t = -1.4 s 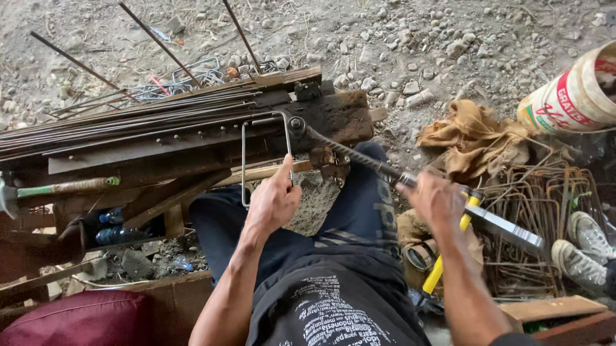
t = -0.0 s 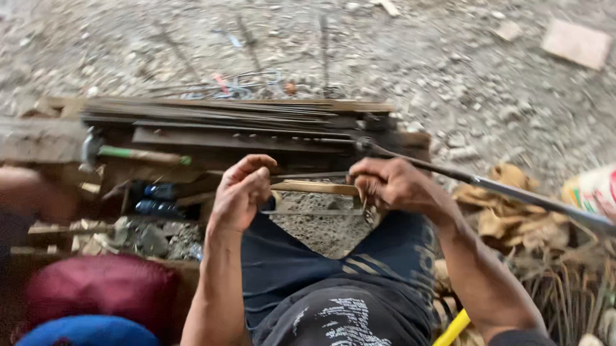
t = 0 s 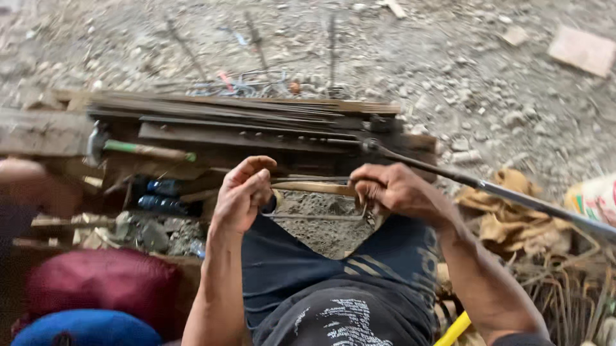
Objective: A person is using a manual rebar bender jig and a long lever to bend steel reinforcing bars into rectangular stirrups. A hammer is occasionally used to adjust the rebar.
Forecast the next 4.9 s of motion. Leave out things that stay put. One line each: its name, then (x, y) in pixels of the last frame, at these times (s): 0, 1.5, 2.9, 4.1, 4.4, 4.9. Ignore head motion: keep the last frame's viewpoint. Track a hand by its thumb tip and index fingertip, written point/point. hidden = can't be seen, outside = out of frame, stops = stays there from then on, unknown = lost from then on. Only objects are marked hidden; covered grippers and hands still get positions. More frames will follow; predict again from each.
thin steel rebar rod: hidden hidden hidden (307, 140) (331, 129) (326, 153)
left hand: (265, 174)/(273, 162) (223, 175)/(227, 169) (234, 111)/(233, 106) (253, 103)/(252, 101) (326, 139)/(332, 133) (327, 159)/(332, 154)
right hand: (356, 184)/(349, 189) (293, 90)/(294, 85) (303, 107)/(304, 108) (424, 227)/(418, 222) (361, 225)/(357, 221) (334, 214)/(322, 216)

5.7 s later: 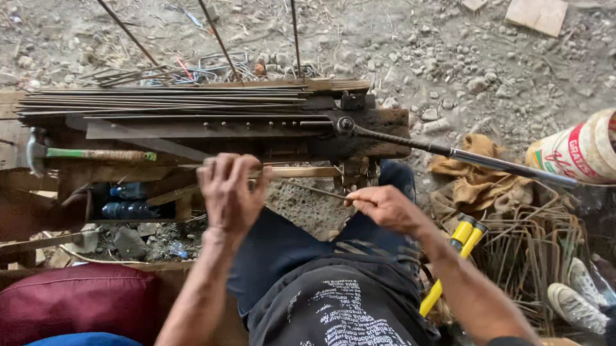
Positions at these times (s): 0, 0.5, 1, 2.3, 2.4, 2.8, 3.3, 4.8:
long steel bending lever: (462, 155) (461, 155) (446, 101) (329, 26) stops
thin steel rebar rod: (226, 163) (229, 175) (218, 128) (218, 123) stops
left hand: (268, 170)/(262, 164) (247, 180)/(246, 186) (216, 131)/(212, 129) (244, 123)/(248, 114) stops
right hand: (354, 205)/(346, 205) (378, 157)/(377, 164) (356, 129)/(354, 124) (340, 121)/(340, 121) (340, 121)/(340, 121) (340, 119)/(341, 119) (345, 97)/(338, 89) (348, 98)/(344, 92)

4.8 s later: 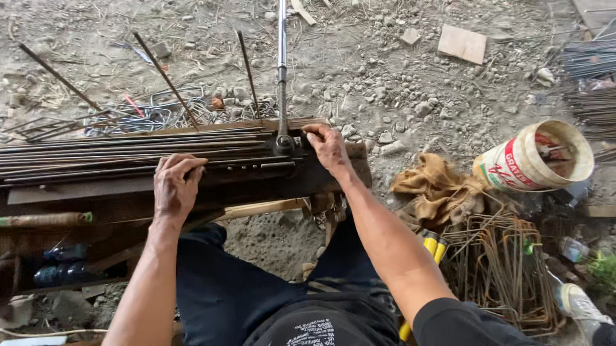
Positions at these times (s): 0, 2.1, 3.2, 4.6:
long steel bending lever: (282, 65) (313, 81) (379, 116) (395, 268)
left hand: (201, 169)/(204, 161) (201, 167)/(200, 166) (198, 168)/(197, 161) (188, 172)/(194, 170)
right hand: (307, 135)/(302, 129) (305, 101)/(299, 98) (387, 115)/(388, 117) (371, 261)/(392, 273)

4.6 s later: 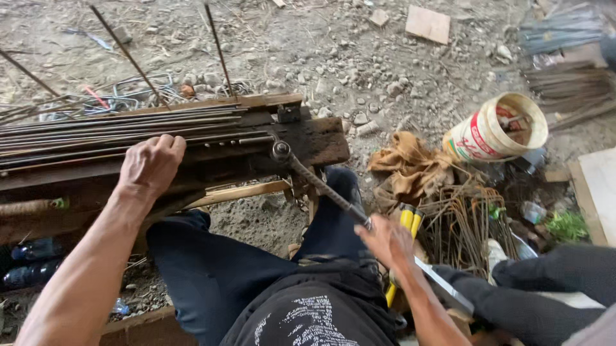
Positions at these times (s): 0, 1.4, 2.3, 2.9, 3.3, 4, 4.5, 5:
long steel bending lever: (377, 231) (398, 218) (236, 45) (236, 45) (236, 45) (240, 48) (331, 69) (350, 82)
thin steel rebar rod: (144, 151) (151, 105) (326, 141) (313, 127) (305, 131) (302, 132) (302, 133) (308, 133)
left hand: (167, 153)/(173, 150) (151, 107)/(169, 93) (200, 177)/(197, 166) (169, 154)/(169, 140) (184, 161)/(181, 149) (183, 164)/(182, 152) stops
right hand: (355, 226)/(374, 236) (374, 211)/(384, 214) (338, 145)/(333, 143) (322, 128)/(317, 129) (320, 131)/(316, 130) (246, 85)/(244, 70) (325, 73)/(331, 81) (354, 87)/(353, 89)

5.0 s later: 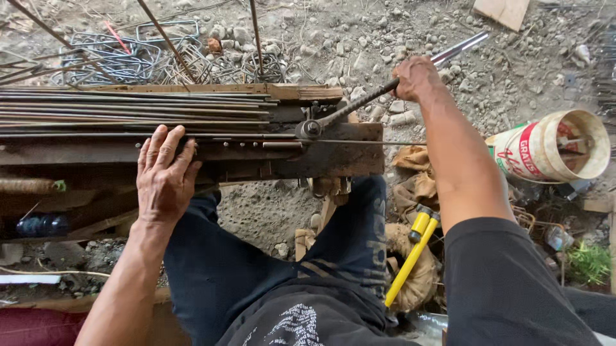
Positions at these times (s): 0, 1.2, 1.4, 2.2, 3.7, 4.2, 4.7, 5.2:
long steel bending lever: (402, 81) (424, 164) (427, 165) (432, 193) (430, 195) (433, 186) (432, 178) (435, 163)
thin steel rebar rod: (342, 142) (322, 203) (322, 203) (308, 223) (309, 221) (317, 288) (328, 308) (311, 198)
left hand: (199, 161)/(195, 143) (231, 198)/(215, 176) (350, 285)/(352, 263) (318, 325)/(316, 337) (332, 341)/(328, 345) outside outside unknown
right hand: (404, 84)/(402, 86) (416, 175)/(421, 176) (409, 167)/(425, 167) (408, 196)/(430, 188) (409, 196)/(430, 212) (412, 193)/(437, 204) (411, 184)/(433, 192) (407, 176)/(420, 160)

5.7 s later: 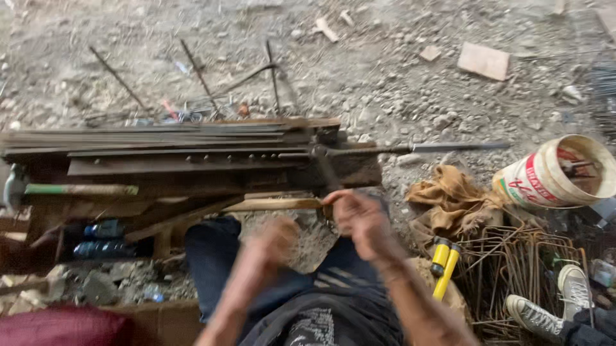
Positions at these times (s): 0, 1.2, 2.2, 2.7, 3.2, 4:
thin steel rebar rod: (300, 125) (330, 160) (318, 154) (315, 147) (321, 164) (318, 154)
left hand: (280, 253)/(287, 243) (266, 200)/(273, 190) (273, 197)/(270, 176) (261, 201)/(260, 178) (258, 214)/(263, 190) (271, 202)/(269, 179)
right hand: (341, 199)/(325, 206) (367, 162)/(371, 169) (345, 158)/(347, 162) (357, 151)/(359, 160) (361, 172)/(364, 179) (345, 158)/(345, 158)

